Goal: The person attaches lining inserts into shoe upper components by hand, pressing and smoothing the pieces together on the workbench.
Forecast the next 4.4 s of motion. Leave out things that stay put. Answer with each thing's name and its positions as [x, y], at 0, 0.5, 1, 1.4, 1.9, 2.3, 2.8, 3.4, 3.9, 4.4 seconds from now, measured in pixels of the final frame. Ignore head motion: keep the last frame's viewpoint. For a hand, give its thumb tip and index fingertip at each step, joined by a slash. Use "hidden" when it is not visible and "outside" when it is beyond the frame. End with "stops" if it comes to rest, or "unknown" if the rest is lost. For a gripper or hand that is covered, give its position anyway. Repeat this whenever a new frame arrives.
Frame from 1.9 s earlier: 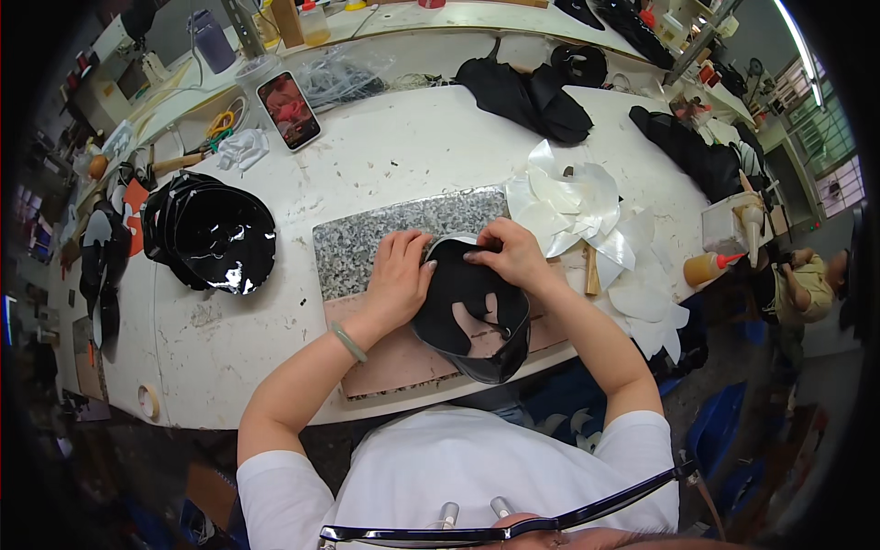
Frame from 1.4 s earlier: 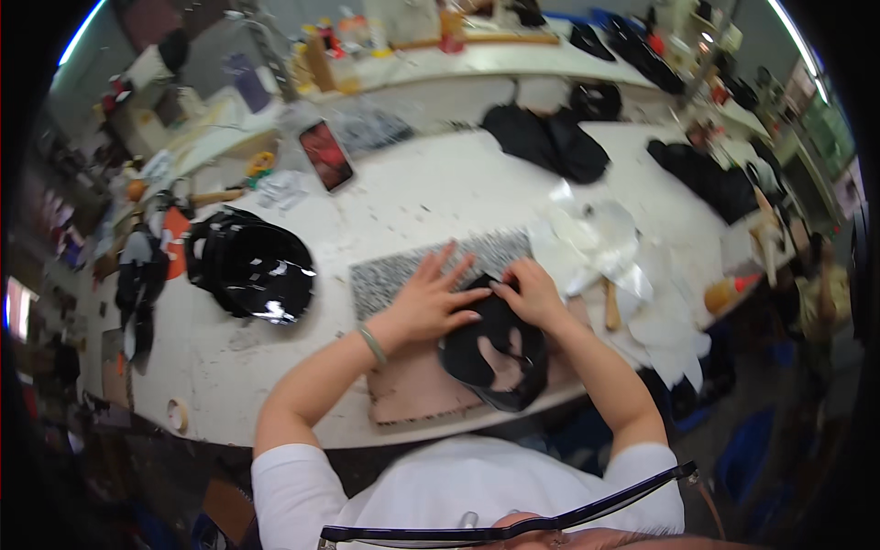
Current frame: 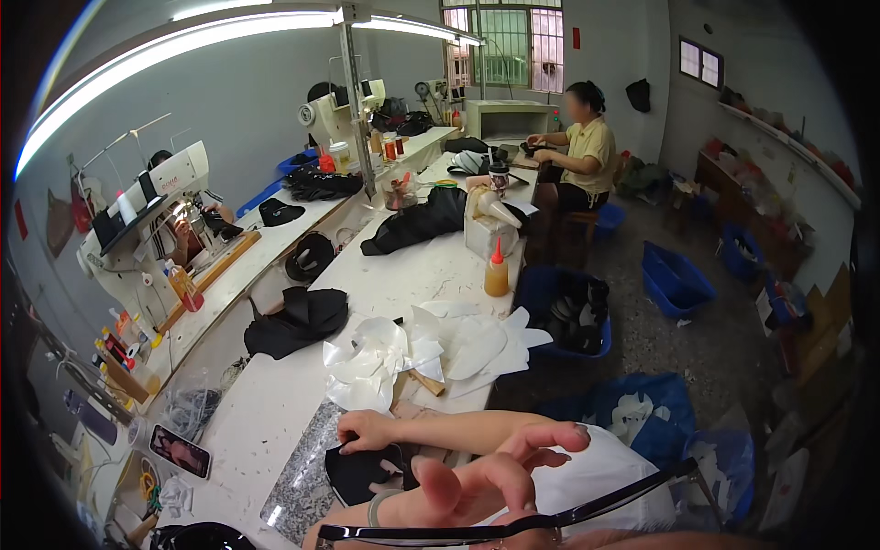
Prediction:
black patent shoe upper: [369, 472] [379, 478] [382, 474] [367, 466] [376, 505] [377, 518] [388, 503] [380, 514] [342, 500] [345, 505]
left hand: [402, 447]/[510, 513] [445, 504]/outside [436, 510]/[535, 544] [396, 495]/[457, 459] [315, 488]/[321, 491] [317, 521]/[306, 515] [383, 542]/[352, 525] [299, 505]/[299, 495] [320, 541]/[310, 532] [303, 520]/[294, 517]
right hand: [344, 454]/[347, 441] [345, 453]/[347, 439] [346, 450]/[348, 437] [347, 460]/[346, 447] [337, 501]/[333, 495] [368, 518]/[356, 521] [341, 515]/[331, 502] [336, 508]/[325, 511] [401, 543]/[389, 544] outside/[377, 539]

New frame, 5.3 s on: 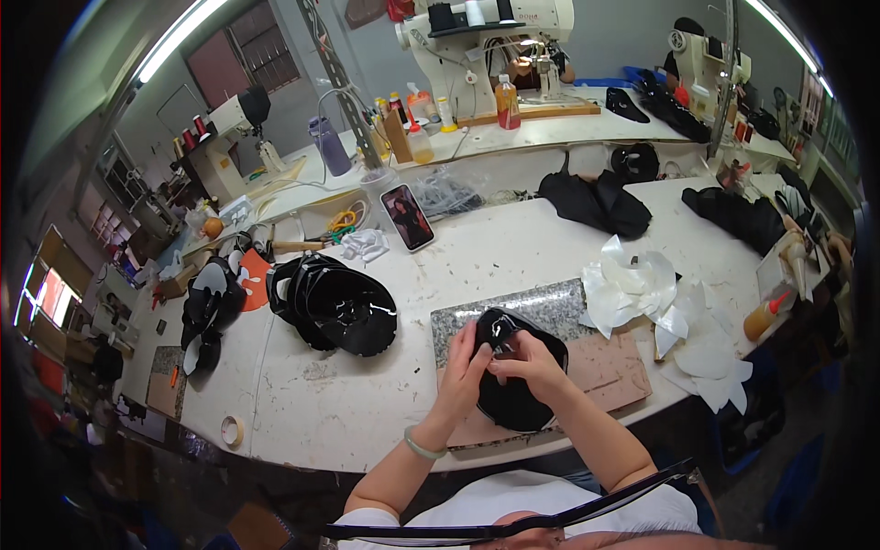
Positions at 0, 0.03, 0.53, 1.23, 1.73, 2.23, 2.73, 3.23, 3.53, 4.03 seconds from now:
black patent shoe upper: [518, 371] [518, 370] [496, 310] [492, 333] [491, 320] [487, 333] [496, 304] [489, 321] [509, 308] [529, 326]
left hand: [476, 346]/[469, 321] [478, 348]/[469, 322] [488, 359]/[482, 348] [505, 371]/[493, 379] [488, 353]/[489, 355] [475, 342]/[480, 331] [493, 355]/[497, 340] [487, 304]/[486, 300] [505, 317]/[499, 310] [518, 338]/[527, 334]
right hand: [494, 349]/[486, 336] [498, 341]/[489, 334] [525, 334]/[509, 324] [515, 371]/[514, 347] [499, 369]/[498, 339] [518, 340]/[506, 322] [510, 342]/[508, 315] [507, 310]/[496, 299] [528, 298]/[525, 282] [558, 287]/[543, 276]

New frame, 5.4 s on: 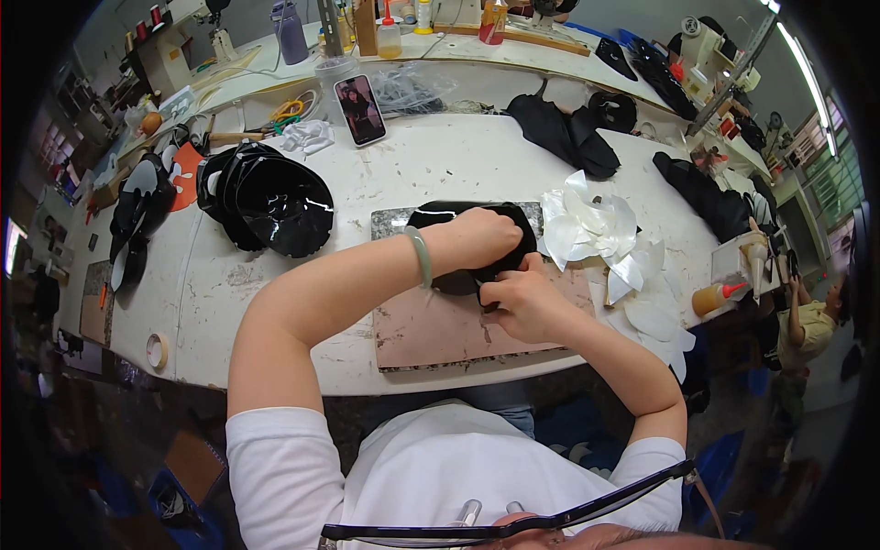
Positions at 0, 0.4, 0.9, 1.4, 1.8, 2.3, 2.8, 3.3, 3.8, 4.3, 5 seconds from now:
black patent shoe upper: [473, 254] [493, 251] [456, 265] [447, 274] [452, 290] [457, 305] [430, 290] [442, 285] [454, 310] [453, 306] [485, 224]
left hand: [498, 250]/[497, 245] [441, 283]/[440, 268] [451, 321]/[457, 296] [426, 318]/[434, 306] [444, 338]/[448, 324] [452, 358]/[458, 344] [448, 367]/[449, 337] [440, 343]/[437, 320] [441, 323]/[440, 306] [441, 318]/[441, 299] [456, 300]/[468, 291]
right hand: [492, 320]/[494, 308] [491, 260]/[492, 256] [467, 268]/[465, 262] [460, 352]/[469, 347] [467, 360]/[478, 358] [470, 367]/[476, 365] [465, 362]/[463, 356] [457, 342]/[457, 342] [458, 325]/[457, 331] [457, 343]/[468, 344] [530, 311]/[527, 300]

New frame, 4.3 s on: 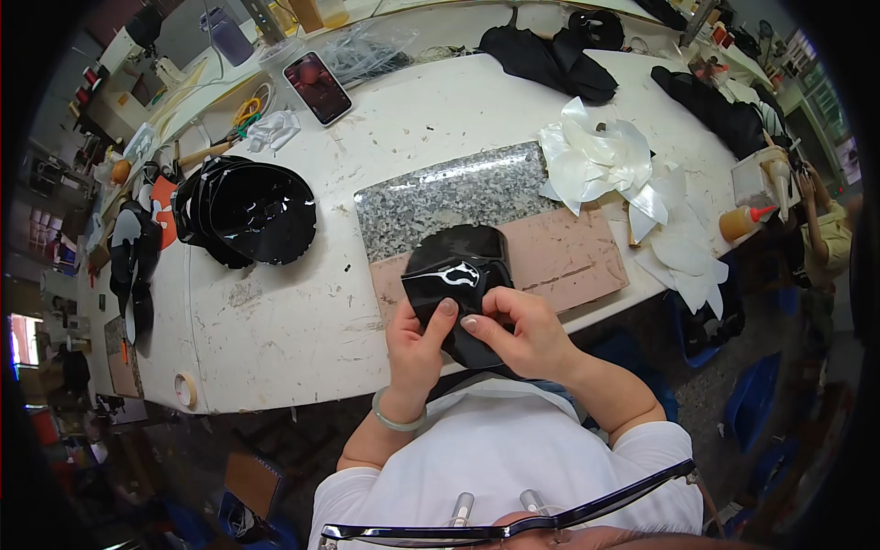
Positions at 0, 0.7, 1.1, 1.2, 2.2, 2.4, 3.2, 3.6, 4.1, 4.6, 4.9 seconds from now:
black patent shoe upper: [457, 286] [475, 183] [478, 224] [477, 224] [487, 229] [483, 224] [467, 216] [459, 216] [469, 210] [473, 232] [480, 270]
left hand: [445, 304]/[441, 281] [461, 276]/[471, 263] [461, 300]/[462, 280] [466, 300]/[462, 282] [469, 304]/[464, 290] [469, 306]/[462, 295] [474, 264]/[472, 257] [466, 240]/[455, 239] [477, 262]/[478, 246] [477, 268]/[457, 245] [486, 328]/[468, 282]
right hand: [469, 327]/[482, 324] [547, 272]/[541, 259] [520, 290]/[509, 277] [521, 289]/[510, 277] [519, 292]/[507, 287] [511, 297]/[500, 290] [518, 286]/[510, 281] [516, 288]/[511, 282] [535, 256]/[524, 244] [543, 291]/[531, 276] [553, 297]/[538, 279]

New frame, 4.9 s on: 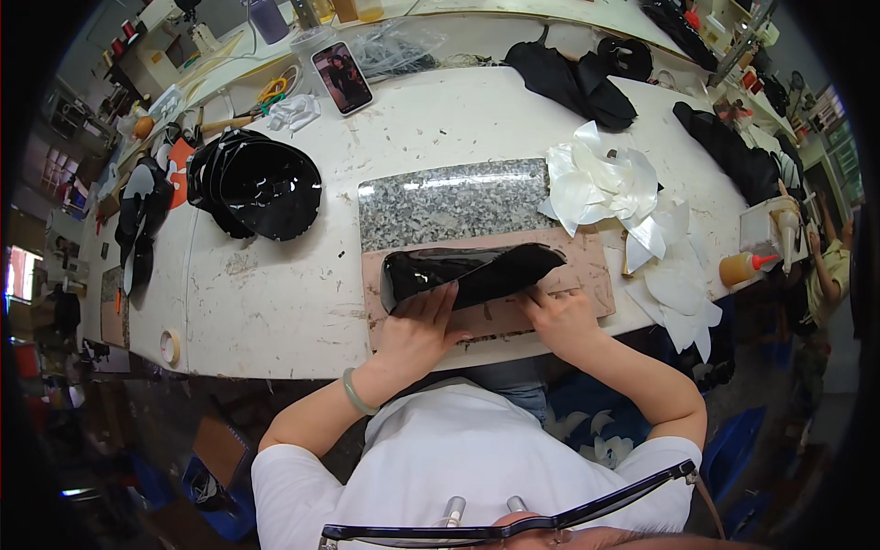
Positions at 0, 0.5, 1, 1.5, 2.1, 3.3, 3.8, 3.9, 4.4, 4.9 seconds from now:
black patent shoe upper: [467, 276] [472, 248] [479, 279] [481, 273] [478, 271] [481, 269] [480, 273] [485, 267] [481, 267] [479, 278]
left hand: [464, 334]/[452, 286] [462, 325]/[454, 283] [473, 317]/[462, 287] [446, 272]/[439, 275] [474, 313]/[465, 285] [470, 320]/[466, 277] [475, 322]/[470, 284] [474, 314]/[469, 282] [467, 303]/[464, 282] [456, 316]/[459, 291]
right hand: [536, 313]/[523, 293] [531, 298]/[524, 288] [534, 335]/[525, 321] [507, 332]/[497, 310] [505, 312]/[501, 294] [510, 316]/[489, 300] [489, 295]/[490, 287] [490, 279]/[490, 275] [482, 289]/[473, 283] [486, 313]/[463, 289]

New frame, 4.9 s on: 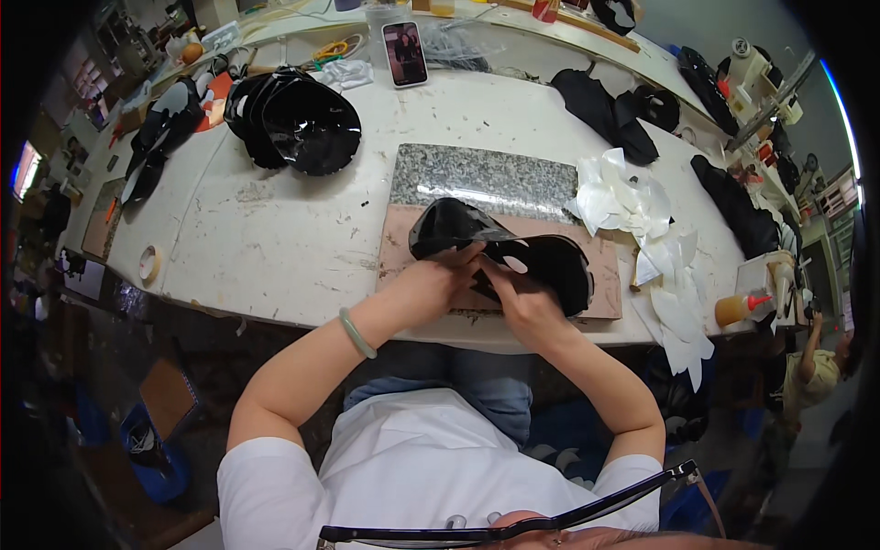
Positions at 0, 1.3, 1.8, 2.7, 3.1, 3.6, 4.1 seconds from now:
black patent shoe upper: [502, 256] [523, 255] [523, 255] [519, 228] [459, 262] [447, 280] [444, 280]
left hand: [469, 292]/[477, 268] [528, 345]/[528, 294] [494, 328]/[509, 290] [472, 249]/[477, 240] [438, 286]/[439, 266] [436, 338]/[437, 307] [414, 302]/[430, 298]
right hand: [501, 293]/[487, 260] [555, 321]/[559, 278] [513, 345]/[529, 286] [625, 234]/[612, 212] [474, 318]/[487, 281] [456, 335]/[464, 300] [453, 356]/[472, 317]

